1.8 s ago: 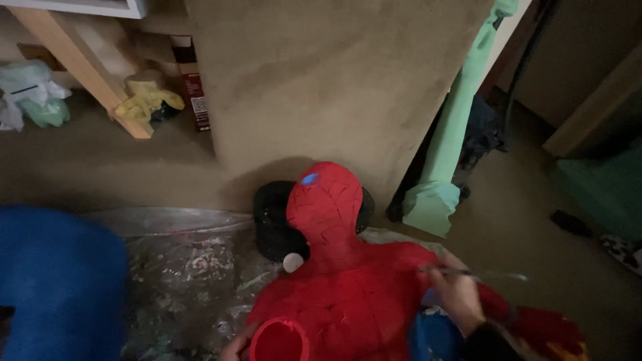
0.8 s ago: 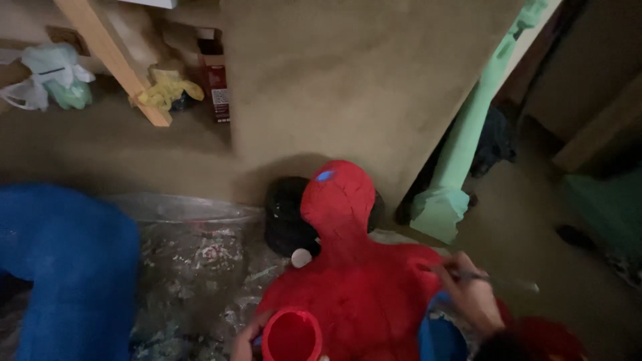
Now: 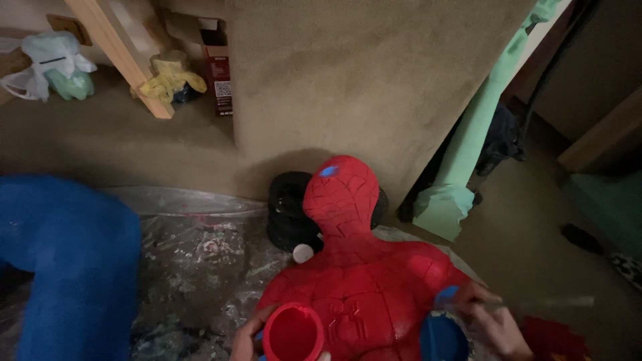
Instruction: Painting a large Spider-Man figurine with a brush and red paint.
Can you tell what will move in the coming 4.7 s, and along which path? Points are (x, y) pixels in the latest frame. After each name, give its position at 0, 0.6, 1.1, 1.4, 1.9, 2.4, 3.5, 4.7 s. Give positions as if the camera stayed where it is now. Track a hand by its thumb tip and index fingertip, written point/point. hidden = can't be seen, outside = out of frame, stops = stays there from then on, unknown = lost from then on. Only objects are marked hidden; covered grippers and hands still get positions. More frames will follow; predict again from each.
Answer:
red paint jar: (293, 334) (295, 335) (299, 339) (295, 335) (293, 339) (297, 338) (301, 336) (226, 337)
long thin paintbrush: (514, 304) (491, 267) (443, 249) (478, 252) (466, 262) (456, 274) (483, 319) (403, 257)
left hand: (260, 315)/(273, 306) (257, 316)/(273, 308) (281, 329)/(275, 303) (304, 357)/(270, 317) (316, 353)/(272, 305) (325, 357)/(272, 305) (326, 351)/(280, 300) (259, 347)/(203, 312)
right hand: (470, 307)/(466, 298) (452, 265)/(450, 268) (425, 253)/(429, 254) (441, 266)/(445, 272) (426, 262)/(427, 265) (418, 289)/(423, 296) (451, 296)/(445, 298) (375, 264)/(381, 272)

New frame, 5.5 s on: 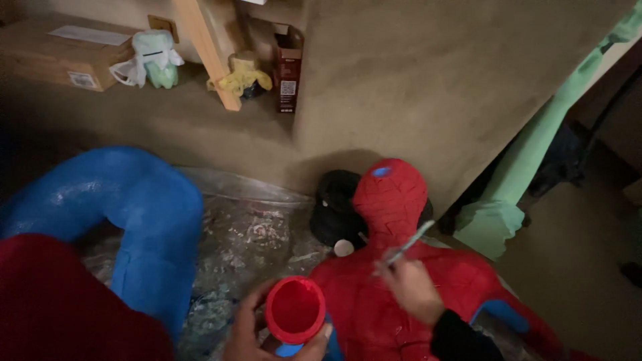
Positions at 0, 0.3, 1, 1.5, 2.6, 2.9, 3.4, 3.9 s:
red paint jar: (295, 313) (297, 316) (307, 316) (300, 313) (294, 307) (287, 309) (294, 305) (287, 301)
long thin paintbrush: (403, 249) (431, 244) (374, 232) (352, 220) (368, 218) (346, 216) (333, 215) (356, 224)
left hand: (325, 327)/(269, 281) (327, 328)/(272, 281) (335, 333)/(281, 279) (330, 333)/(272, 274) (318, 328)/(261, 274) (315, 330)/(256, 272) (320, 323)/(261, 268) (310, 321)/(257, 266)
right hand: (381, 271)/(384, 269) (432, 256)/(439, 255) (369, 251)/(375, 242) (360, 247)/(366, 240) (363, 234)/(372, 234) (339, 234)/(346, 239) (338, 238)/(343, 240) (355, 241)/(359, 243)

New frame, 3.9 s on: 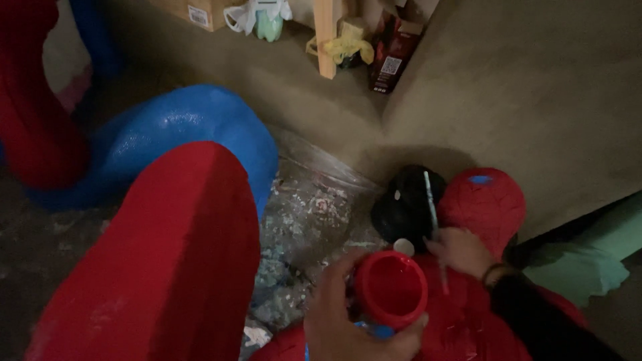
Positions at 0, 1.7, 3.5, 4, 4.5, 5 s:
red paint jar: (390, 293) (428, 329) hidden hidden hidden (454, 253)
long thin paintbrush: (435, 229) hidden hidden hidden (622, 359) (613, 307)
left hand: (416, 323)/(361, 246) outside/(398, 301) unknown

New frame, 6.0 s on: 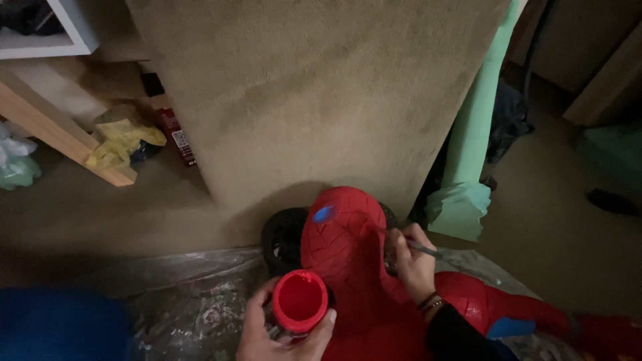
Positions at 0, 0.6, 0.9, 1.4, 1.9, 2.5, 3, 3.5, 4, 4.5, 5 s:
red paint jar: (299, 304) (293, 303) (290, 302) (284, 300) (277, 300) (273, 303) (273, 301) (276, 300) (272, 300) (268, 298) (267, 297)
long thin paintbrush: (429, 252) (423, 237) (418, 230) (394, 230) (390, 229) (407, 247) (417, 261) (417, 267) (414, 250) (415, 249) (422, 246)
left hand: (327, 309)/(274, 275) (320, 307)/(267, 275) (318, 307)/(265, 272) (314, 306)/(262, 271) (307, 309)/(251, 272) (303, 310)/(249, 272) (302, 304)/(248, 269) (305, 303)/(253, 270) (301, 302)/(247, 271) stops
right hand: (395, 234)/(398, 245) (383, 223)/(389, 231) (380, 223)/(386, 229) (358, 221)/(364, 222) (353, 227)/(359, 224) (365, 237)/(371, 238) (382, 241)/(386, 244) (375, 248)/(381, 251) (373, 246)/(377, 241) (377, 246)/(380, 238) (380, 244)/(381, 236)

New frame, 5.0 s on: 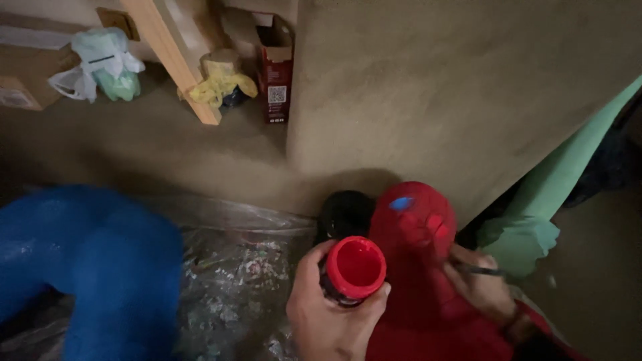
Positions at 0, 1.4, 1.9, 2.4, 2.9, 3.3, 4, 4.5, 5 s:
red paint jar: (353, 271) (367, 273) (360, 275) (354, 271) (358, 270) (396, 287) (422, 298) (362, 278) (353, 273)
long thin paintbrush: (487, 271) (501, 234) (513, 234) (524, 238) (531, 220) (585, 279) (616, 256) (506, 181) (487, 178)
left hand: (385, 284)/(334, 239) (398, 289)/(347, 239) (391, 289)/(339, 238) (385, 286)/(334, 239) (385, 288)/(335, 239) (415, 306)/(377, 252) (437, 322)/(406, 263) (392, 295)/(342, 244) (381, 289)/(330, 239)
right hand: (439, 256)/(441, 248) (457, 227)/(456, 227) (461, 224)/(466, 220) (473, 225)/(472, 227) (488, 211)/(482, 214) (539, 262)/(526, 260) (493, 269)/(485, 271) (450, 191)/(452, 198) (442, 187)/(450, 198)

